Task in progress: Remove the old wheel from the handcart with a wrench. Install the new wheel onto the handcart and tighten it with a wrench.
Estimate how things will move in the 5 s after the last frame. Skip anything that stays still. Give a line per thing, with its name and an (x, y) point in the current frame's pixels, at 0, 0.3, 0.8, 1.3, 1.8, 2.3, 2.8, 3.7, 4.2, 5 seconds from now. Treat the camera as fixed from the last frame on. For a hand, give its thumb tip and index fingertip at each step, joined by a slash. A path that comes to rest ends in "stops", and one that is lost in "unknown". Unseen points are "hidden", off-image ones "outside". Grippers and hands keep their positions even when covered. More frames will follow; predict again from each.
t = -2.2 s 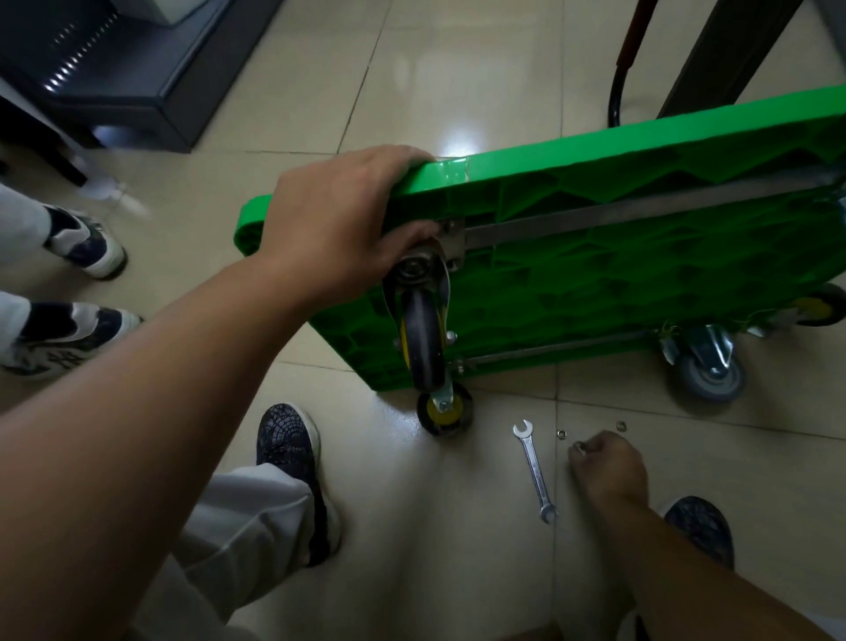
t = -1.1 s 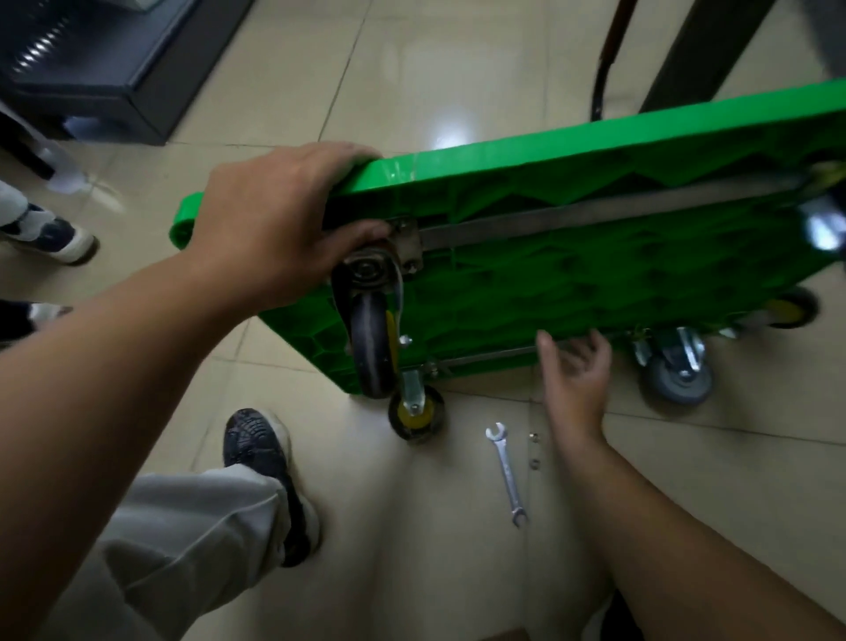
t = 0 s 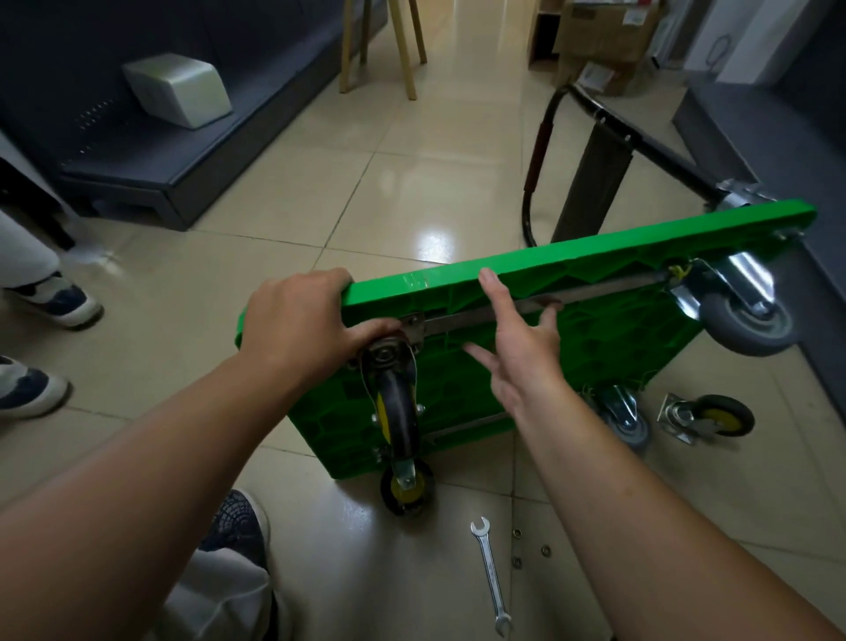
green handcart: (509, 337) (461, 310) (453, 290) (460, 281) (463, 282) (460, 278) (383, 301) stops
worn yellow-hub caster wheel: (395, 400) (405, 370) (433, 355) (431, 347) (430, 347) (512, 383) (620, 471) (670, 492) stops
shiny yellow-hub caster wheel: (710, 418) (710, 418) (710, 418) (710, 418) (710, 418) (710, 418) (710, 418) (709, 407) (699, 417) (762, 416)
left hand: (401, 316)/(345, 303) (371, 309)/(329, 294) (392, 296)/(350, 291) (397, 321)/(375, 268) (377, 339)/(398, 250) (442, 326)/(441, 267) (584, 430)/(583, 409) (604, 474)/(597, 458) (585, 469)/(580, 452) (590, 421)/(585, 397)
right hand: (485, 280)/(548, 304) (446, 230)/(493, 247) (451, 222)/(471, 237) (404, 365)/(430, 314) (405, 363)/(427, 323) (490, 399)/(516, 370) (617, 482)/(634, 470) (687, 419)/(724, 384) (683, 433)/(710, 417) (719, 416)/(769, 404)

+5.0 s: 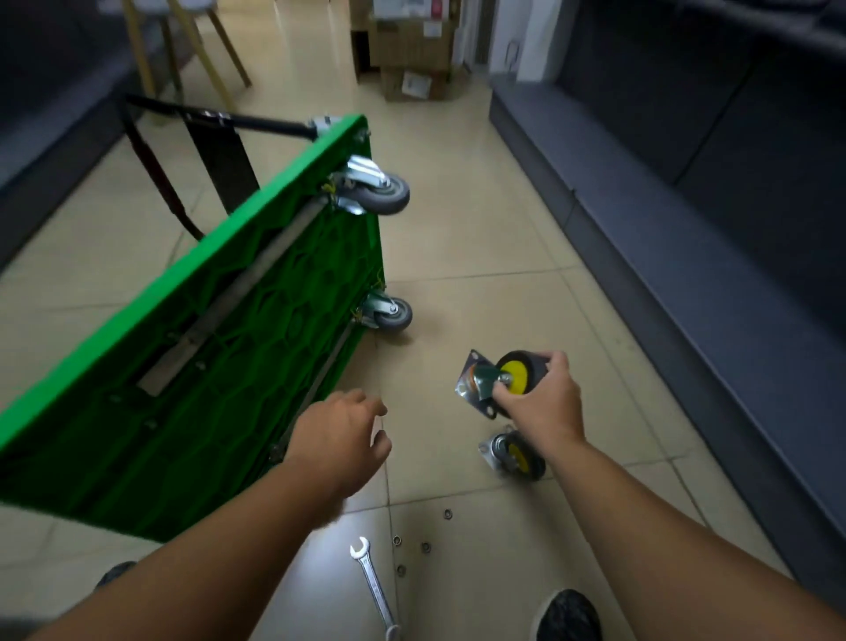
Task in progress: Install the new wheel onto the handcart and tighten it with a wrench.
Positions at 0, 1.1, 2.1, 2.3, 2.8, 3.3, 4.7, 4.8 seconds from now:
green handcart: (225, 337) (284, 311) (282, 307) (281, 309) (280, 301) (272, 304) (237, 316) (236, 318)
shiny yellow-hub caster wheel: (504, 379) (181, 406) (180, 410) (177, 410) (182, 409) (188, 390) (233, 362) (234, 364)
left hand: (387, 423)/(387, 399) (120, 325)/(140, 333) (135, 358)/(150, 339) (134, 362)/(148, 342) (135, 367)/(147, 338) (140, 363)/(152, 339) (172, 349)/(163, 335) (176, 348)/(167, 334)
right hand: (498, 383)/(531, 362) (184, 421)/(234, 384) (164, 427)/(227, 393) (161, 427)/(222, 391) (158, 437)/(193, 403) (201, 425)/(206, 369) (273, 420)/(303, 357) (317, 434)/(343, 401)

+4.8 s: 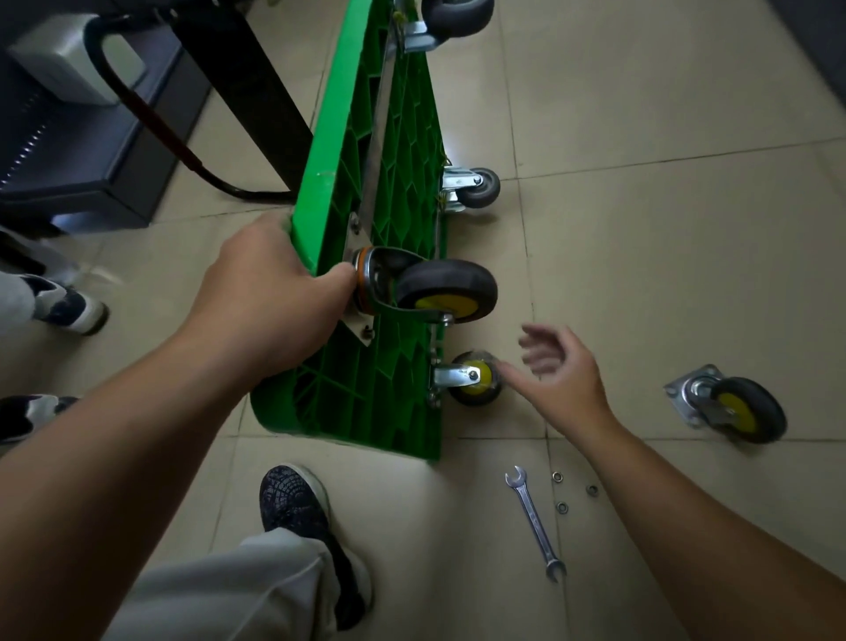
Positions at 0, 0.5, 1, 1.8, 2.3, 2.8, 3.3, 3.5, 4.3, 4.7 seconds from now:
green handcart: (374, 222) (373, 219) (375, 216) (374, 229) (359, 222) (354, 271) (370, 270) (366, 277) (360, 277) (354, 279)
shiny yellow-hub caster wheel: (427, 288) (431, 287) (433, 287) (436, 291) (432, 309) (426, 383) (443, 358) stops
small steel nut: (562, 509) (562, 509) (559, 500) (484, 364) hidden hidden (358, 475) (331, 453) (304, 451) (286, 458)
left hand: (353, 263)/(338, 244) (366, 257)/(344, 251) (361, 258)/(324, 132) (363, 254)/(321, 137) (360, 279)/(309, 158) (344, 352)/(294, 214) (365, 316)/(313, 181) (361, 313)/(314, 178) (365, 316)/(309, 178) (360, 317)/(306, 178)
right hand: (494, 368)/(522, 329) (560, 516)/(568, 502) (562, 512)/(565, 502) (488, 366)/(487, 359) (500, 397)/(538, 353) (472, 486)/(505, 432) (377, 430)/(396, 404) (357, 421)/(371, 395) (364, 409)/(359, 390) (356, 399)/(358, 395)

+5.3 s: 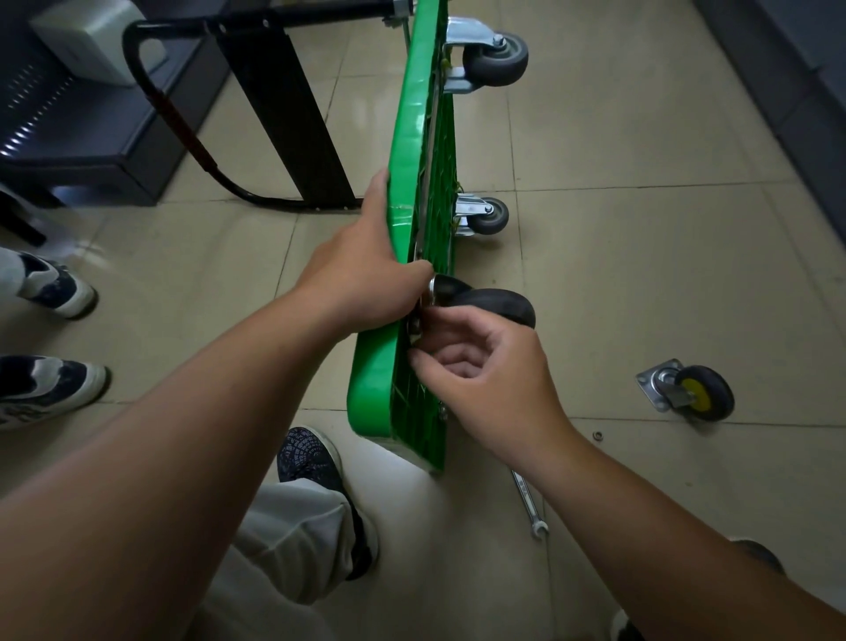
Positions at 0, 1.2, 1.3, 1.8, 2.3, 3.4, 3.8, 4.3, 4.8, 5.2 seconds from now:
silver open-end wrench: (525, 494) (525, 494) (525, 494) (525, 494) (525, 494) (525, 494) (525, 494) (521, 482) (523, 487) (514, 409)
left hand: (422, 266)/(393, 154) (422, 266)/(390, 152) (423, 266)/(391, 153) (422, 266)/(393, 153) (421, 262)/(388, 153) (422, 262)/(392, 154) (423, 257)/(385, 153) (422, 257)/(388, 154) (423, 252)/(394, 153) (426, 244)/(392, 154)
right hand: (411, 358)/(418, 318) (426, 333)/(422, 322) (428, 322)/(424, 340) (425, 332)/(425, 319) (426, 337)/(426, 323) (425, 339)/(426, 317) (507, 399)/(507, 395) (515, 476)/(530, 463) (520, 498)/(520, 494) (505, 419)/(484, 418)

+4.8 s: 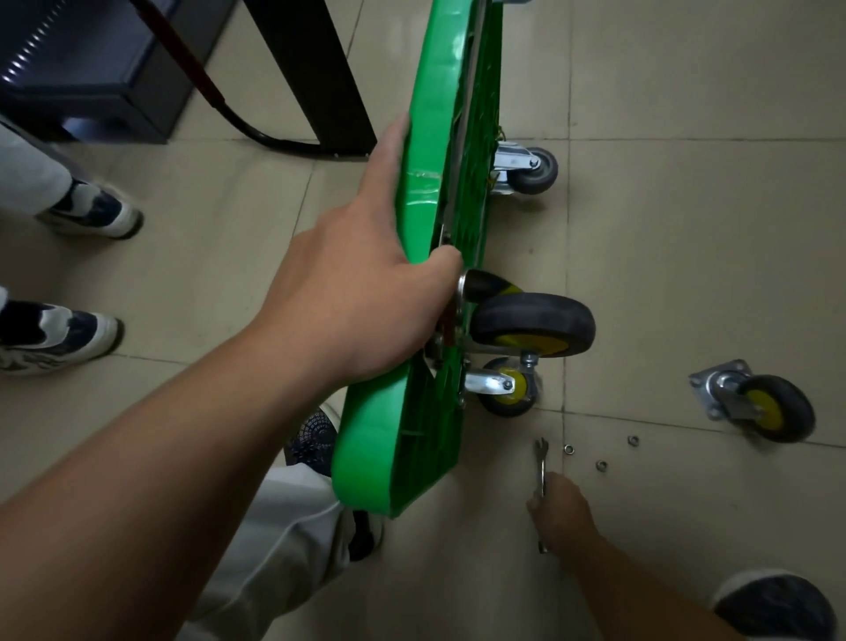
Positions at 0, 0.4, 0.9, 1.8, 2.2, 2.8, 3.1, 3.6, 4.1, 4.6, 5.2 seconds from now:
silver open-end wrench: (542, 492) (554, 481) (465, 412) (456, 490) (489, 544) (469, 408) (457, 461) (508, 490) (461, 418) (467, 610) (490, 416)
left hand: (442, 243)/(409, 93) (447, 233)/(405, 96) (443, 223)/(409, 96) (444, 223)/(410, 97) (445, 265)/(408, 110) (456, 259)/(423, 109) (439, 251)/(412, 104) (436, 253)/(410, 108) (439, 251)/(413, 107) (453, 262)/(416, 108) (435, 252)/(408, 109)
right hand: (536, 501)/(538, 497) (534, 466)/(507, 455) (445, 404)/(440, 414) (446, 404)/(427, 485) (474, 503)/(485, 557) (456, 381)/(445, 393) (431, 410)/(443, 488) (472, 438)/(480, 477) (428, 390)/(426, 411) (429, 369)/(431, 482) (468, 386)/(460, 402)

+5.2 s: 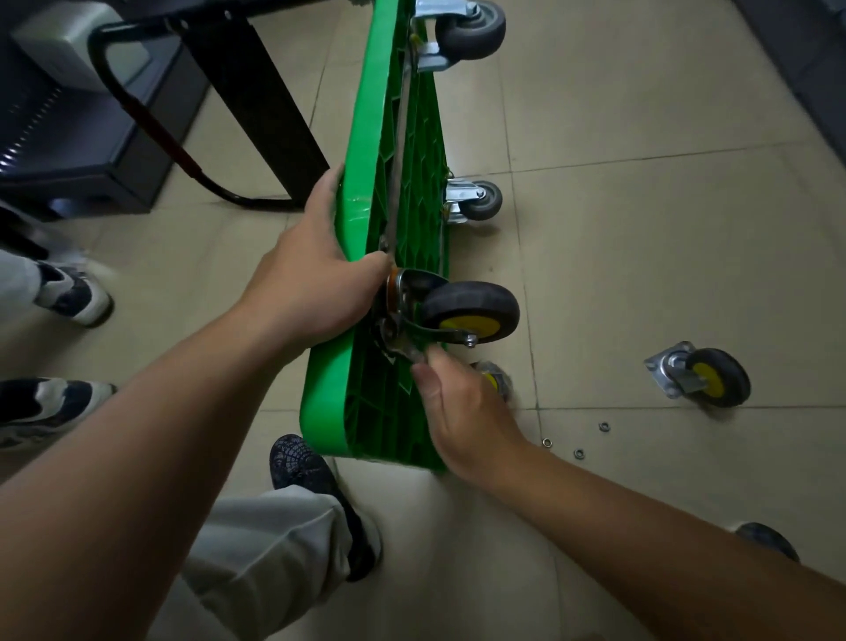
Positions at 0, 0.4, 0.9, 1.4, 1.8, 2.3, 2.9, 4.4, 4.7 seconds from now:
silver open-end wrench: (423, 363) (398, 378) (444, 403) (405, 371) (424, 410) (418, 371) (417, 478) (451, 371) (415, 375)
right hand: (417, 359)/(419, 382) (385, 371)/(399, 434) (439, 396)/(447, 427) (397, 358)/(397, 398) (403, 314)/(412, 409) (401, 370)/(414, 391) (380, 400)/(406, 500) (456, 387)/(449, 338) (422, 386)/(413, 345)

